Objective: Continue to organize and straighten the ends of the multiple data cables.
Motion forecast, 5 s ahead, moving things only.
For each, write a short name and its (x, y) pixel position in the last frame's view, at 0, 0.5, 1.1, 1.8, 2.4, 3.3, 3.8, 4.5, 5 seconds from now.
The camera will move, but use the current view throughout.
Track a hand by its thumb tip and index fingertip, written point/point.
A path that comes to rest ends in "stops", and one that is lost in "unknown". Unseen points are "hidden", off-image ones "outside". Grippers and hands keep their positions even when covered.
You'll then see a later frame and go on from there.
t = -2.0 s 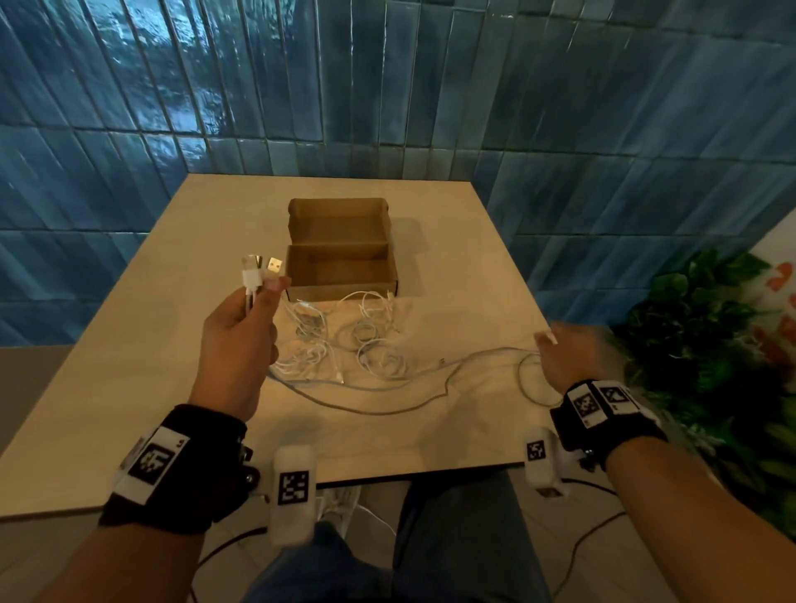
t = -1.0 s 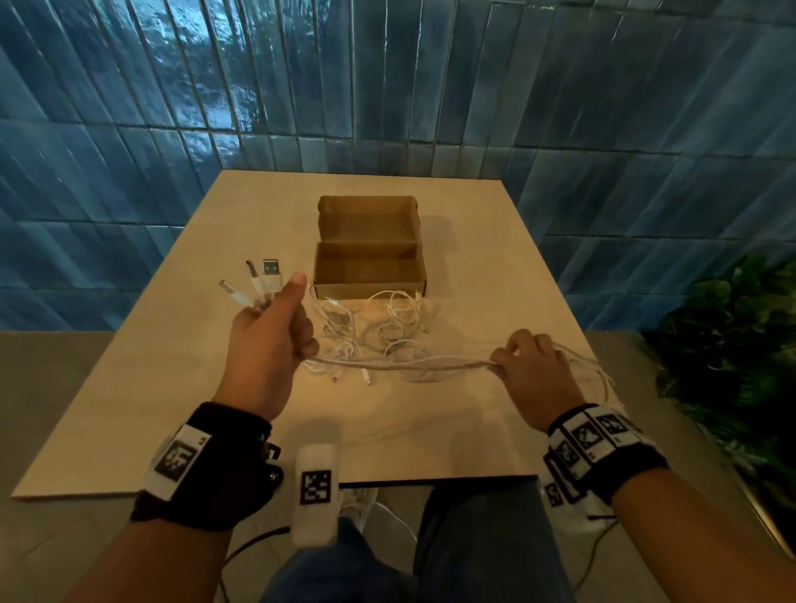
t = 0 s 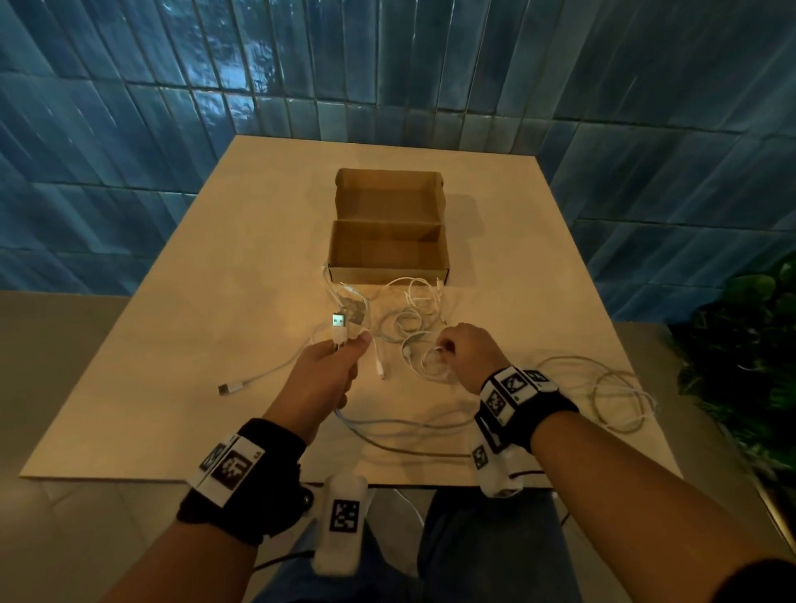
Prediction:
bunch of white and grey USB cables: (404, 450) (409, 455) (428, 468) (422, 465) (414, 462) (432, 505) (432, 498) stops
knotted white USB cable: (427, 354) (427, 338) (455, 360) (487, 373) (521, 370) (462, 389) (450, 398) (447, 387) (447, 389)
left hand: (364, 331)/(343, 361) (394, 338)/(383, 360) (391, 339)/(406, 350) (356, 333)/(366, 348) (336, 329)/(343, 347) (443, 381)/(434, 399) (410, 370)/(414, 382) (419, 382)/(422, 391) (433, 387)/(437, 405)
right hand: (439, 350)/(440, 348) (439, 333)/(443, 331) (480, 353)/(477, 368) (525, 365)/(520, 379) (565, 360)/(558, 373) (476, 380)/(478, 381) (467, 392)/(462, 382) (455, 387)/(471, 384) (444, 389)/(454, 395)

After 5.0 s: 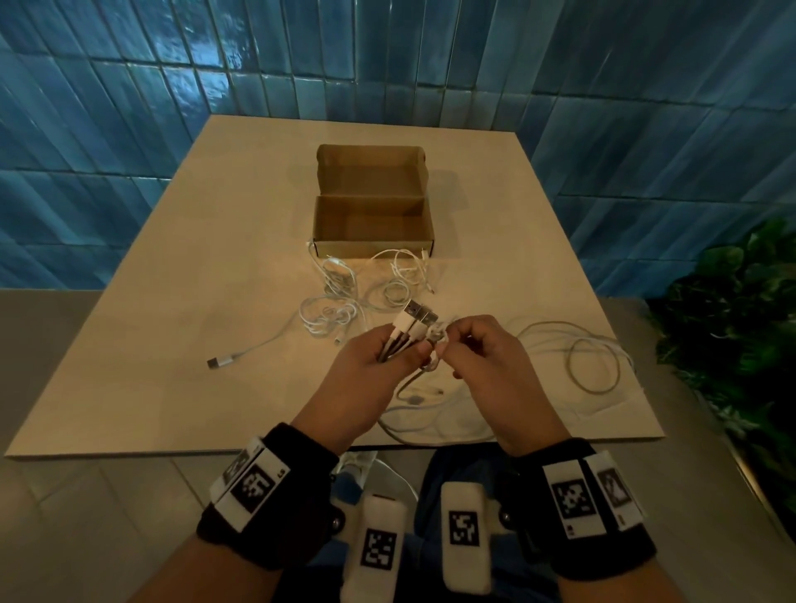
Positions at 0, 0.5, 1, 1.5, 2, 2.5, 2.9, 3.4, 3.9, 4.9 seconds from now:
bunch of white and grey USB cables: (425, 441) (414, 427) (397, 415) (410, 432) (409, 432) (411, 432) (410, 431) (405, 423) (405, 418) (404, 400)
knotted white USB cable: (437, 338) (431, 328) (403, 325) (417, 322) (415, 343) (422, 341) (418, 343) (398, 334) (392, 336) (466, 309)
left hand: (423, 341)/(427, 356) (395, 325)/(392, 338) (344, 305)/(346, 316) (385, 316)/(391, 327) (410, 319)/(402, 340) (405, 324)/(403, 345) (395, 313)/(391, 340) (349, 303)/(361, 325) (334, 295)/(349, 315) (350, 294)/(323, 296)
right hand: (433, 342)/(443, 348) (445, 332)/(443, 343) (473, 329)/(476, 337) (430, 326)/(419, 309) (417, 333)/(421, 352) (414, 335)/(422, 336) (422, 334)/(432, 340) (447, 323)/(456, 362) (453, 333)/(480, 374) (527, 335)/(509, 323)

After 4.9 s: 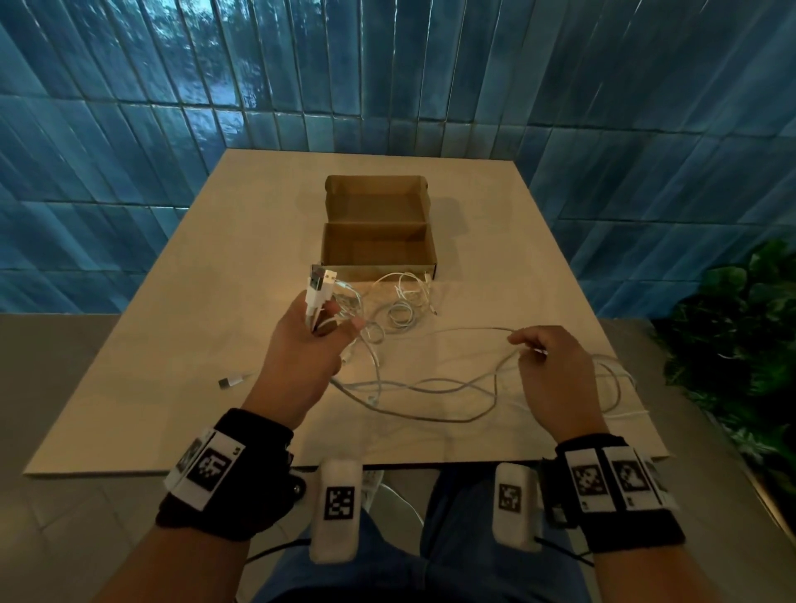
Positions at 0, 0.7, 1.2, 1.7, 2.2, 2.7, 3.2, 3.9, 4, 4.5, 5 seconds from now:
bunch of white and grey USB cables: (408, 416) (416, 410) (402, 421) (419, 437) (421, 432) (410, 430) (393, 410) (409, 431) stops
knotted white USB cable: (466, 329) (436, 336) (480, 341) (428, 351) (426, 351) (407, 358) (442, 338) (403, 334) (403, 336) (417, 335) (419, 335)
left hand: (356, 316)/(331, 318) (376, 311)/(347, 312) (343, 313)/(321, 323) (420, 336)/(417, 340) (417, 338)/(419, 344) (379, 327)/(378, 348) (311, 297)/(322, 312) (390, 316)/(394, 321) (389, 314)/(392, 327) (412, 327)/(413, 315) (401, 327)/(411, 315)
right hand: (526, 354)/(509, 342) (449, 332)/(441, 333) (488, 332)/(485, 348) (432, 344)/(426, 352) (432, 339)/(429, 342) (412, 371)/(427, 386) (517, 345)/(523, 363) (397, 350)/(397, 325) (402, 348)/(406, 338) (421, 329)/(415, 325) (424, 327)/(421, 325)

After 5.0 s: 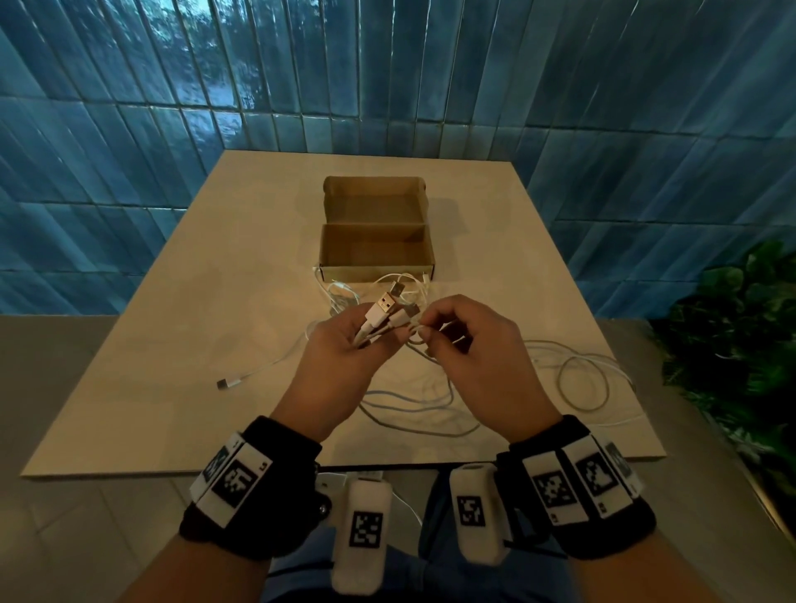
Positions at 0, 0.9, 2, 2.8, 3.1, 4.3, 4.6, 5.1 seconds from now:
bunch of white and grey USB cables: (413, 429) (414, 430) (410, 427) (405, 421) (402, 420) (394, 410) (411, 424) (397, 406)
knotted white USB cable: (417, 336) (420, 337) (413, 330) (404, 340) (418, 350) (431, 359) (423, 354) (458, 299)
left hand: (398, 328)/(409, 315) (408, 323)/(411, 320) (380, 308)/(385, 317) (352, 300)/(359, 309) (333, 299)/(338, 313) (315, 284)/(327, 300) (371, 301)/(380, 316) (313, 282)/(322, 297)
right hand: (422, 327)/(419, 325) (418, 327)/(418, 326) (427, 326)/(420, 326) (447, 323)/(457, 367) (457, 348)/(506, 376) (551, 356)/(577, 315) (448, 340)/(445, 303) (499, 305)/(485, 324)

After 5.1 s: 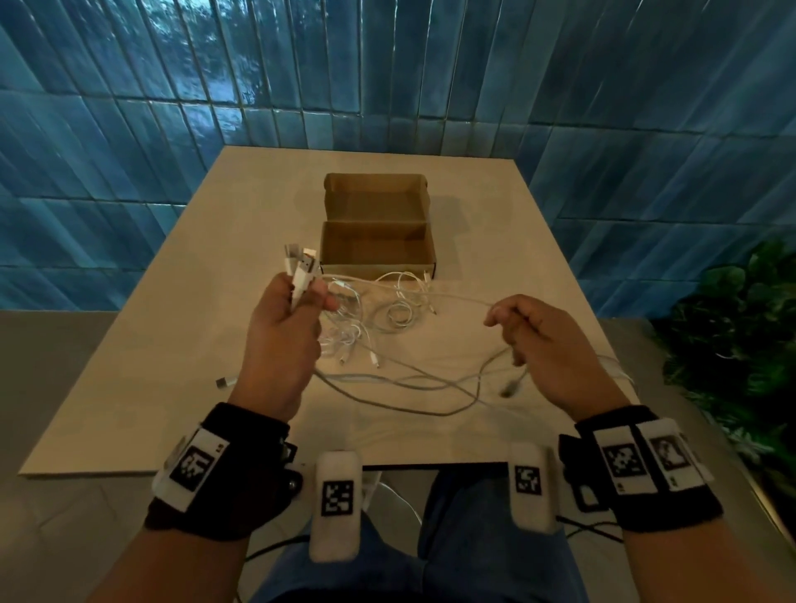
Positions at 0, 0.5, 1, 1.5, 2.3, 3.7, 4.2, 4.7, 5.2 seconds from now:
bunch of white and grey USB cables: (398, 408) (394, 413) (394, 424) (395, 400) (412, 422) (402, 392) (415, 432) (416, 436) (413, 418)
knotted white USB cable: (460, 300) (500, 311) (482, 277) (510, 328) (416, 384) (466, 325) (451, 347) (433, 368) (422, 369)
left hand: (313, 281)/(322, 297) (301, 288)/(309, 302) (313, 318)/(310, 313) (302, 295)/(291, 294) (415, 304)/(401, 325) (268, 245)/(275, 287) (408, 302)/(391, 321) (424, 334)/(395, 360) (369, 278)/(379, 309)
right hand: (501, 306)/(487, 325) (555, 322)/(542, 325) (518, 292)/(513, 262) (572, 230)/(546, 253) (400, 327)/(388, 314) (559, 300)/(556, 298) (465, 340)/(462, 333) (431, 345)/(432, 341) (448, 349)/(450, 325)

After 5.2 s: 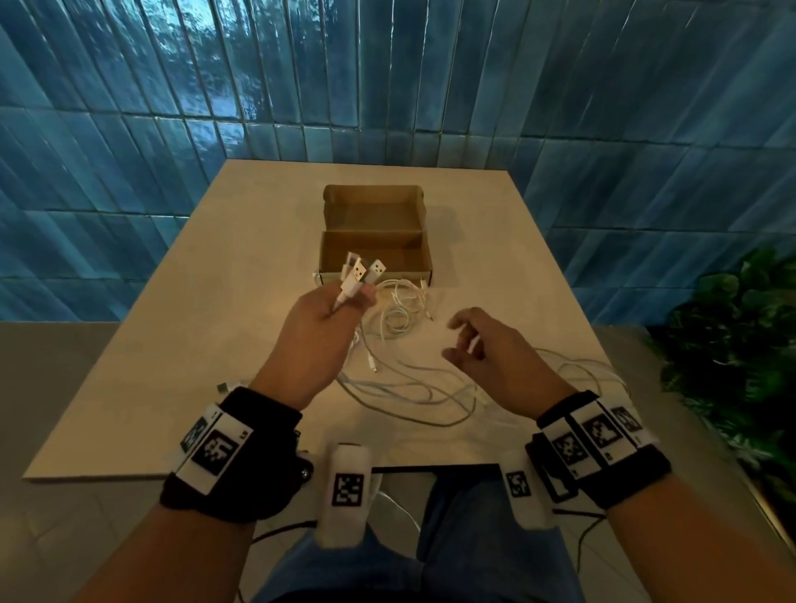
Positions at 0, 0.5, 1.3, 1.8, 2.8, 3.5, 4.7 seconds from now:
bunch of white and grey USB cables: (408, 416) (402, 405) (394, 403) (375, 418) (374, 409) (406, 414) (412, 432)
knotted white USB cable: (417, 369) (424, 290) (418, 389) (393, 377) (395, 366) (417, 393) (437, 412)
coiled white USB cable: (396, 322) (396, 322) (396, 322) (384, 314) (371, 241) (399, 293) (411, 329)
left hand: (365, 283)/(375, 312) (329, 274)/(339, 296) (306, 281)/(288, 309) (323, 301)/(307, 337) (316, 305)/(318, 334) (381, 305)/(378, 316) (373, 320)/(378, 329)
right hand: (443, 351)/(445, 329) (470, 305)/(464, 307) (542, 355)/(535, 322) (410, 343)/(389, 322) (403, 253)/(401, 252) (425, 301)/(416, 299) (440, 335)/(443, 347)

